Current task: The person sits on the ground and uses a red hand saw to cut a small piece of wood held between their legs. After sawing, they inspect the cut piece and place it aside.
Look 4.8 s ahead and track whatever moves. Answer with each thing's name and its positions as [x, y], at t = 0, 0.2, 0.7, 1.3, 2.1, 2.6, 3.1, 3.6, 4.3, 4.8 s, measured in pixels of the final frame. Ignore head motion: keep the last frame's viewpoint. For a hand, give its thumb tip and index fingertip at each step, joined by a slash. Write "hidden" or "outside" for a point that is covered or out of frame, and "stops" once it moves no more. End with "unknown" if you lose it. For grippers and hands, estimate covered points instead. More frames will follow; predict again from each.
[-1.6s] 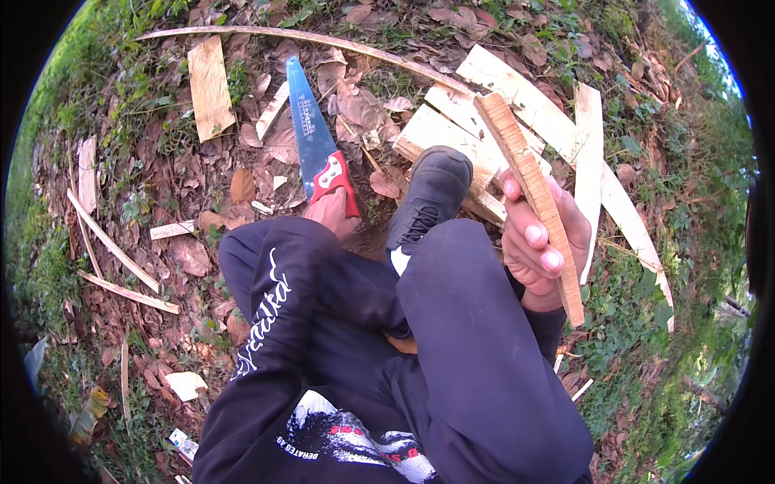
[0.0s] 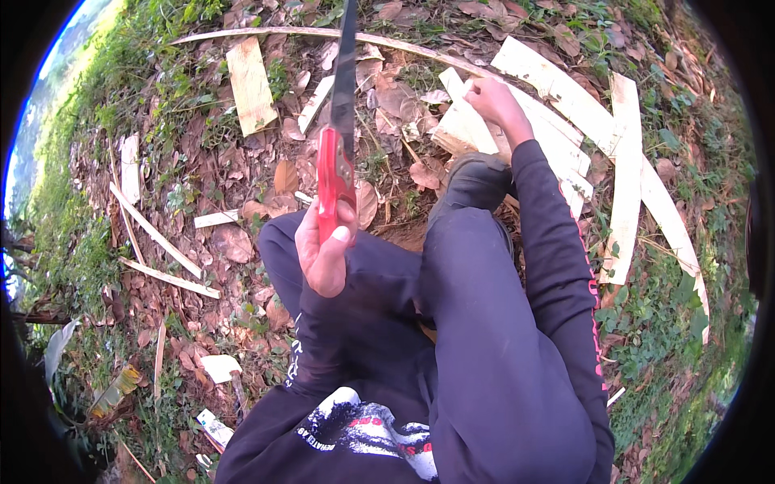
hand saw with red handle: [340, 121] [406, 131] [426, 139] [425, 147] [417, 149] [418, 154] [428, 118] [419, 124] [374, 100] [409, 134]
small flat piece of wood: [467, 109] [465, 120] [464, 118] [462, 117] [458, 109] [457, 110] [459, 107] [451, 112] [481, 113] [459, 120]
left hand: [345, 228]/[350, 208] [402, 213]/[399, 214] [411, 207]/[406, 214] [412, 218]/[413, 223] [409, 231]/[414, 228] [406, 235]/[411, 233] [411, 182]/[423, 196] [418, 197]/[423, 200] [373, 167]/[380, 172] [407, 208]/[406, 207]
right hand: [469, 92]/[473, 90] [470, 112]/[478, 103] [475, 111]/[476, 100] [466, 123]/[476, 104] [458, 112]/[473, 92] [457, 102]/[466, 106] [460, 101]/[467, 105] [452, 104]/[461, 103] [490, 103]/[488, 91] [464, 118]/[469, 106]

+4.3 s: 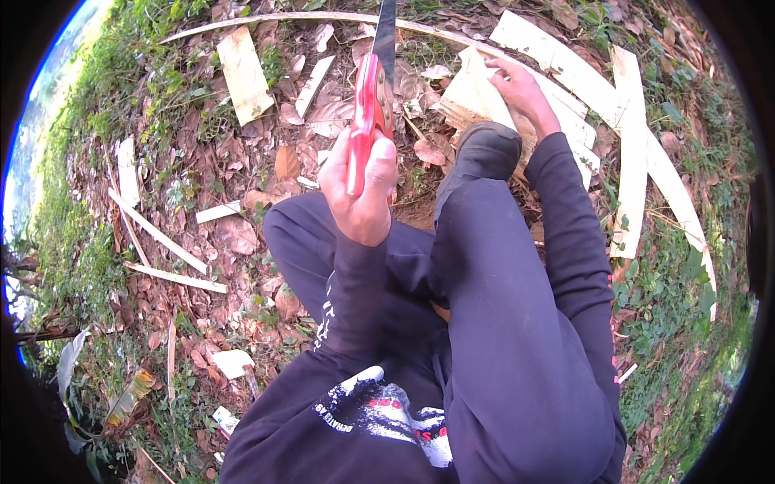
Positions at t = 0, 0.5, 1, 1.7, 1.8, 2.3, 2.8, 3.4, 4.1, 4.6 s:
hand saw with red handle: [378, 70] [414, 107] [407, 108] [414, 114] [409, 114] [402, 115] [399, 118] [424, 105] [455, 101] [464, 95]
small flat piece of wood: [483, 87] [462, 94] [457, 104] [459, 101] [459, 100] [467, 95] stops
left hand: [380, 139]/[388, 145] [416, 183]/[415, 182] [412, 187]/[412, 186] [414, 198]/[417, 192] [411, 197]/[414, 193] [402, 197]/[406, 192] [396, 196]/[401, 191] [424, 185]/[427, 181] [465, 178]/[462, 172] [456, 154]/[469, 161]
right hand: [492, 77]/[489, 64] [467, 91]/[471, 79] [463, 113]/[470, 89] [458, 91]/[479, 72] [460, 90]/[475, 69] [459, 85]/[469, 68] [469, 104]/[471, 74] [474, 76]/[486, 71] [465, 74]/[488, 69] [465, 73]/[482, 67]

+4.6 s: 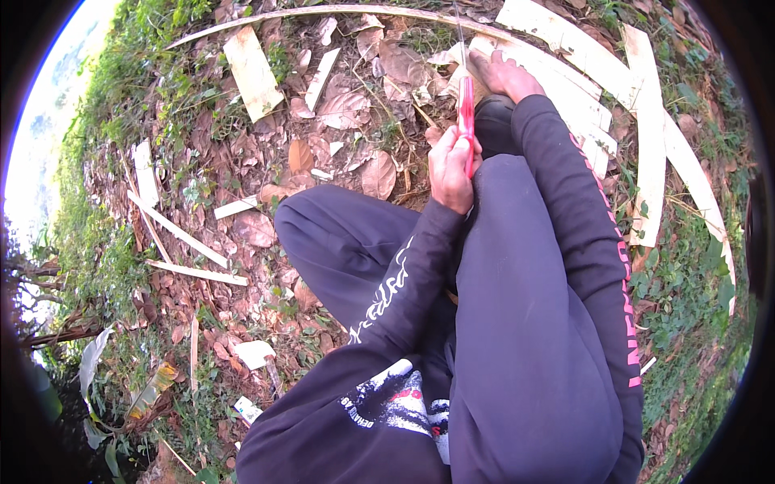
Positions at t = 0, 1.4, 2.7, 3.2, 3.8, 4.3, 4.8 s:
hand saw with red handle: [466, 80] [462, 59] [464, 124] [466, 115] [462, 108] [465, 104] [465, 102]
left hand: [462, 141]/[477, 147] [462, 108]/[468, 120] [447, 199]/[463, 206] [448, 187]/[462, 193] [443, 180]/[456, 185] [446, 174]/[462, 175] [440, 169]/[454, 179]

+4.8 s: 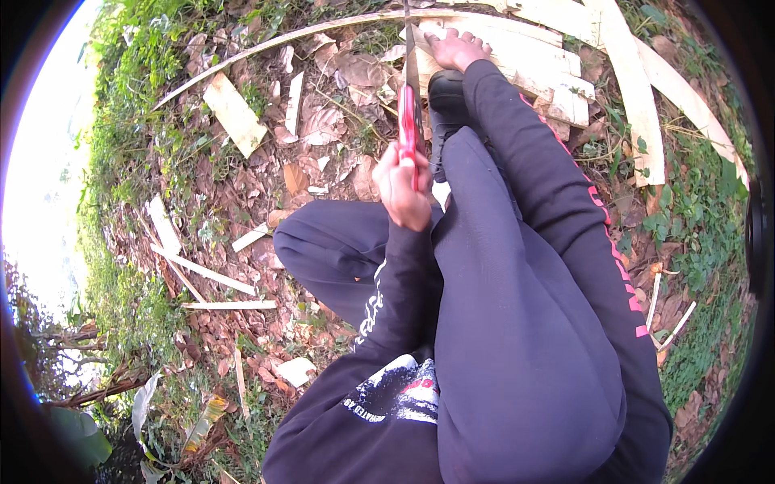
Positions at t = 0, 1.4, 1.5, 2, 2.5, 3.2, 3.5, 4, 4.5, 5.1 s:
hand saw with red handle: [409, 90] [401, 58] [401, 57] [410, 88] [413, 94] [406, 53] [410, 94] [412, 99] [412, 97] [393, 60]
left hand: [403, 160]/[420, 165] [407, 110]/[423, 116] [401, 111]/[420, 115] [410, 143]/[428, 151] [412, 162]/[429, 166] [410, 103]/[424, 113] [401, 162]/[417, 167] [405, 162]/[423, 166] [395, 171]/[411, 173] [404, 108]/[415, 109]
right hand: [426, 33]/[452, 29] [415, 44]/[443, 35] [415, 43]/[443, 37] [416, 40]/[443, 38] [420, 39]/[444, 37] [424, 35]/[446, 33] [427, 37]/[450, 30] [422, 36]/[448, 30] [423, 37]/[443, 32] [413, 47]/[444, 39]

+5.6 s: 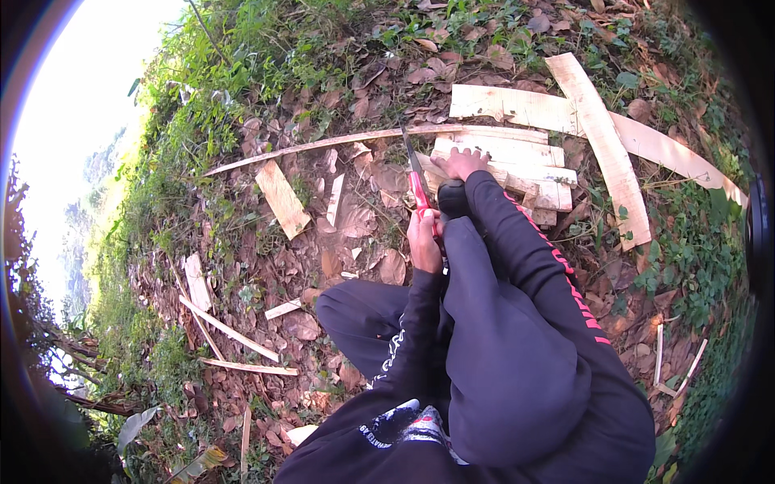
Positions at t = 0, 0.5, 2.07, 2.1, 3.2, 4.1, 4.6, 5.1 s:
hand saw with red handle: [415, 174] [417, 152] [418, 184] [417, 188] [418, 192] [417, 159] stops
small flat piece of wood: [435, 174] [452, 167] [453, 158] [451, 160] [452, 156] stops
left hand: [426, 211]/[437, 214] [404, 179]/[412, 188] [432, 236]/[432, 234] [429, 239]/[431, 237] [427, 239]/[431, 232] [431, 187]/[430, 191] [426, 194]/[429, 197] [426, 195]/[430, 195]
right hand: [432, 158]/[455, 150] [446, 158]/[454, 150] [446, 151]/[453, 142] [445, 152]/[451, 142] [448, 142]/[457, 136] [442, 142]/[462, 136] stops

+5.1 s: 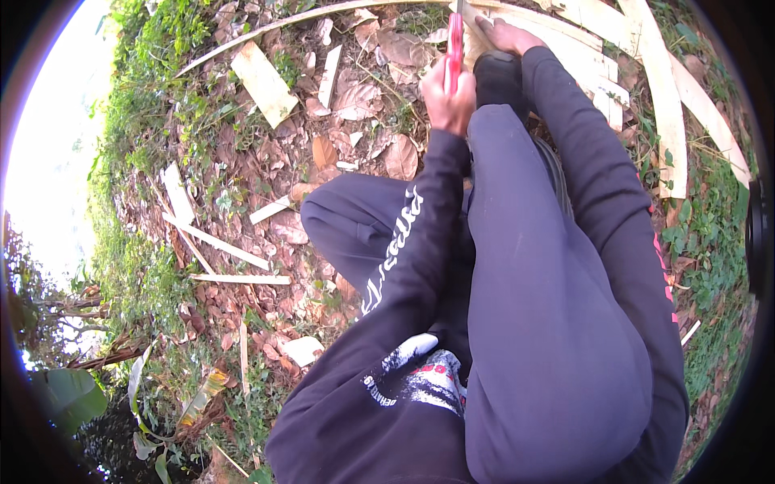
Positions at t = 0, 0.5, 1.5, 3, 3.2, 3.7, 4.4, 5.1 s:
hand saw with red handle: [457, 27] [461, 43] [459, 56] [295, 35] [295, 35] [295, 35] [295, 35] [360, 86]
small flat piece of wood: [476, 34] [481, 39] [472, 37] [478, 81] [484, 87] [476, 93] [467, 39] [476, 40]
left hand: [460, 71]/[465, 73] [461, 98]/[464, 97] [464, 121]/[465, 122] [392, 22]/[417, 63] [397, 16]/[436, 52] [361, 25]/[423, 59] [399, 89]/[396, 105] [423, 131]/[418, 136]
right hand: [471, 19]/[493, 19] [482, 28]/[493, 25] [470, 27]/[495, 26] [492, 68]/[494, 96] [493, 76]/[494, 103] [492, 81]/[481, 111] [455, 23]/[459, 27] [476, 37]/[474, 17]

